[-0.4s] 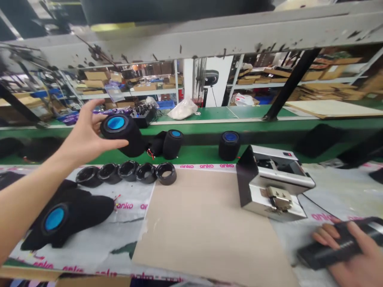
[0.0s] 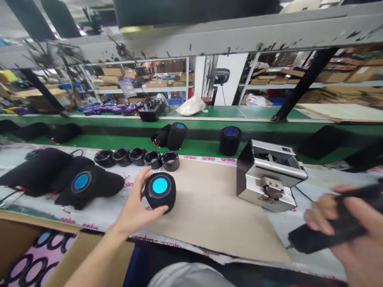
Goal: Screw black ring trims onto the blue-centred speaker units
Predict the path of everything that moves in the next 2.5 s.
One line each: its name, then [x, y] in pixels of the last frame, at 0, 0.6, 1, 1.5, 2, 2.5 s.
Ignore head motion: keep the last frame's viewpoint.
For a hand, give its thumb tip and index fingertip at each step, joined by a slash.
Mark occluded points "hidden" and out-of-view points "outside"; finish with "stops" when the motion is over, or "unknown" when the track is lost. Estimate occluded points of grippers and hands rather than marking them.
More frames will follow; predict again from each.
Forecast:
black electric screwdriver: [344, 222] [215, 192] [209, 202] [195, 226] stops
black speaker with blue centre: [160, 191] [171, 199] [158, 192] stops
black plastic ring trim: [171, 161] [171, 161] [170, 161] [193, 161] [211, 164] [215, 163]
left hand: [165, 202]/[148, 168] [175, 212]/[157, 185] [168, 201]/[149, 183] [170, 204]/[150, 184] [170, 204]/[150, 184] [168, 201]/[148, 185]
right hand: [337, 190]/[333, 196] [230, 197]/[220, 183] [172, 168]/[170, 156] [191, 170]/[192, 161] [208, 170]/[213, 165] [160, 168]/[158, 157]

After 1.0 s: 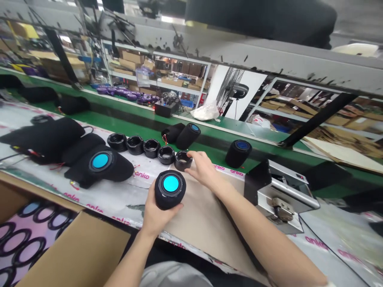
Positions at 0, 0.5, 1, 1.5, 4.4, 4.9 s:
black electric screwdriver: [243, 213] [250, 236] [250, 236] [250, 236] outside outside
black speaker with blue centre: [170, 189] [173, 191] [173, 190] [170, 189] [229, 211] [232, 221]
black plastic ring trim: [183, 160] [203, 166] [221, 173] [227, 173] stops
black plastic ring trim: [166, 155] [166, 155] [166, 155] [166, 154] [208, 171] [208, 171]
left hand: [179, 201]/[161, 178] [180, 203]/[162, 179] [180, 204]/[162, 179] [179, 201]/[160, 179] [235, 228]/[227, 188] [230, 242]/[234, 197]
right hand: [186, 169]/[186, 156] [201, 174]/[202, 166] [218, 179]/[222, 175] [176, 165]/[174, 154] outside/[365, 270] [331, 257]/[335, 251]

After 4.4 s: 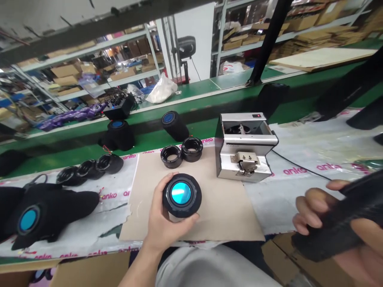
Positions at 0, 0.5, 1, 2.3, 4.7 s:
black electric screwdriver: [344, 219] hidden [152, 156] hidden [339, 238]
black speaker with blue centre: [181, 197] [183, 209] [161, 219] [161, 215] [159, 219]
left hand: [194, 210]/[171, 176] [189, 229]/[175, 184] [170, 231]/[153, 192] [177, 240]/[149, 177] [165, 245]/[162, 193]
right hand: [336, 213]/[325, 188] [276, 201]/[290, 185] [191, 162]/[193, 149] [169, 230]/[162, 184] [319, 196]/[343, 180]

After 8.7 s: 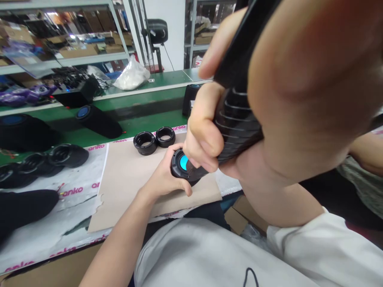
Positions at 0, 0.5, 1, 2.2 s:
black electric screwdriver: hidden hidden [275, 64] [190, 38]
black speaker with blue centre: [183, 164] [182, 174] [188, 165] [190, 166]
left hand: [197, 195]/[186, 147] [202, 196]/[191, 179] [198, 185]/[185, 147] [200, 185]/[190, 155]

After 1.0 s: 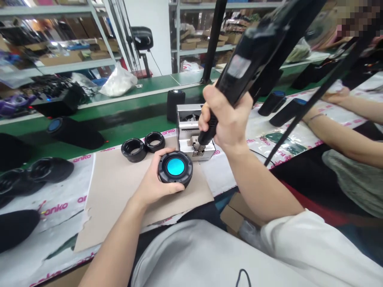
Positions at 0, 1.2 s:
black electric screwdriver: [239, 72] [148, 54]
left hand: [186, 189]/[173, 151] [188, 189]/[178, 159]
right hand: [206, 76]/[212, 99] [70, 105]/[95, 92]

